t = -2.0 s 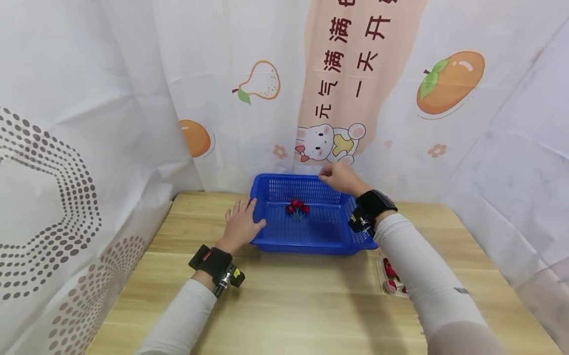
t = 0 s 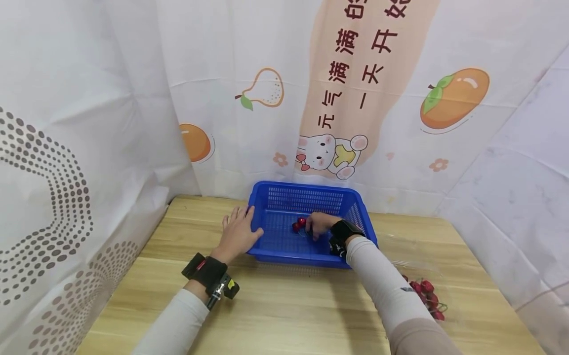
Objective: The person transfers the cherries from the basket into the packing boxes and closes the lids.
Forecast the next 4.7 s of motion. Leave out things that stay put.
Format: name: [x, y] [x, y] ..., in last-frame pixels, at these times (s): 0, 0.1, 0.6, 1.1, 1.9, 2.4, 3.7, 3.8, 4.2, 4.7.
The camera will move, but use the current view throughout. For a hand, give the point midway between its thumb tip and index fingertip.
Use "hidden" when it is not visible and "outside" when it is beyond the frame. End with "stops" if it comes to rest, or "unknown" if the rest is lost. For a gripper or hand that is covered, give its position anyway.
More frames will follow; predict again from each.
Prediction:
pair of red cherries: [304, 223] [304, 223] [308, 221] [308, 222] [316, 236] [319, 233] [327, 226] [329, 225] [335, 221] [342, 222]
right hand: [316, 237] [318, 237] [322, 234] [316, 216] [328, 225] [329, 222] [338, 219] [340, 217] [347, 213] [357, 215]

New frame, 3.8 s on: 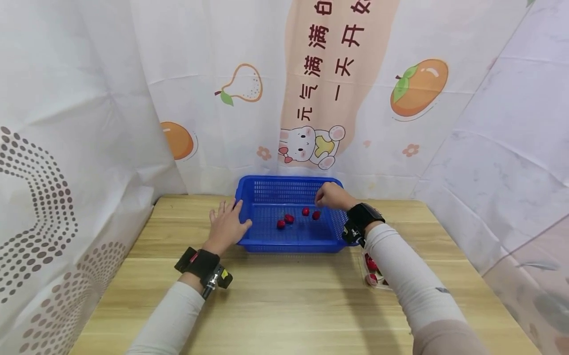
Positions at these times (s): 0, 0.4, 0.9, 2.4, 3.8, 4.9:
pair of red cherries: [311, 213] [317, 208] [323, 209] [379, 236] [383, 256] [385, 257]
right hand: [322, 206] [329, 201] [338, 202] [397, 227] [388, 243] [373, 217]

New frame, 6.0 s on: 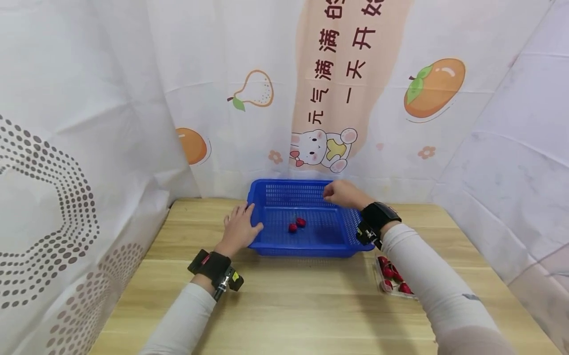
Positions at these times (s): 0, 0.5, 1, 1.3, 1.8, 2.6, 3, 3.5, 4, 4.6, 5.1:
pair of red cherries: [297, 225] [297, 225] [297, 225] [297, 225] [297, 225] [304, 222] [309, 217] [314, 212] [322, 208] [342, 204] [362, 210]
right hand: [329, 201] [319, 201] [317, 202] [313, 203] [302, 213] [308, 217] [314, 212] [321, 205] [328, 200] [350, 194] [371, 201]

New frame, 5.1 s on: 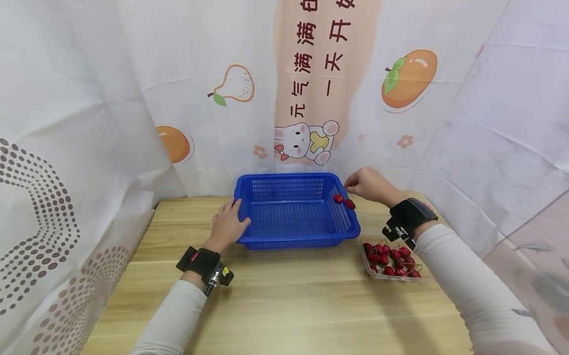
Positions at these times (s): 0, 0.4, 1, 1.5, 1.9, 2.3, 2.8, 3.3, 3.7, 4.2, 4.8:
pair of red cherries: [344, 200] [360, 209] [384, 225] [390, 251] [392, 253] [392, 253] [392, 253] hidden hidden hidden hidden
right hand: [353, 191] [369, 200] [390, 216] [397, 239] [403, 251] [404, 249] [404, 249] [416, 244] [425, 240] [432, 248] [426, 252]

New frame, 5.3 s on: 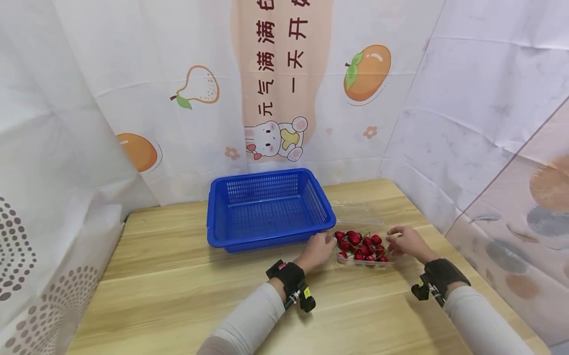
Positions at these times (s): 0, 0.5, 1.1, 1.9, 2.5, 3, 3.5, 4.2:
clear plastic clamshell box: [362, 246] [357, 251] [360, 259] [362, 279] [347, 287] [316, 282] [298, 283] [289, 284]
left hand: [339, 243] [336, 240] [338, 246] [339, 267] [320, 276] [289, 272] [269, 271] [262, 264]

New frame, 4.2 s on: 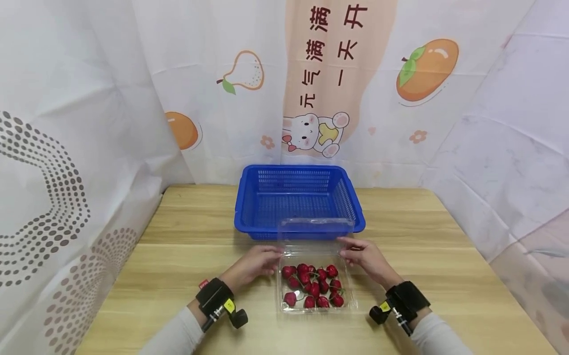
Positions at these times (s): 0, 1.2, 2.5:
clear plastic clamshell box: [313, 281] [306, 276] [308, 264]
left hand: [287, 257] [279, 258] [283, 276]
right hand: [344, 249] [351, 255] [350, 277]

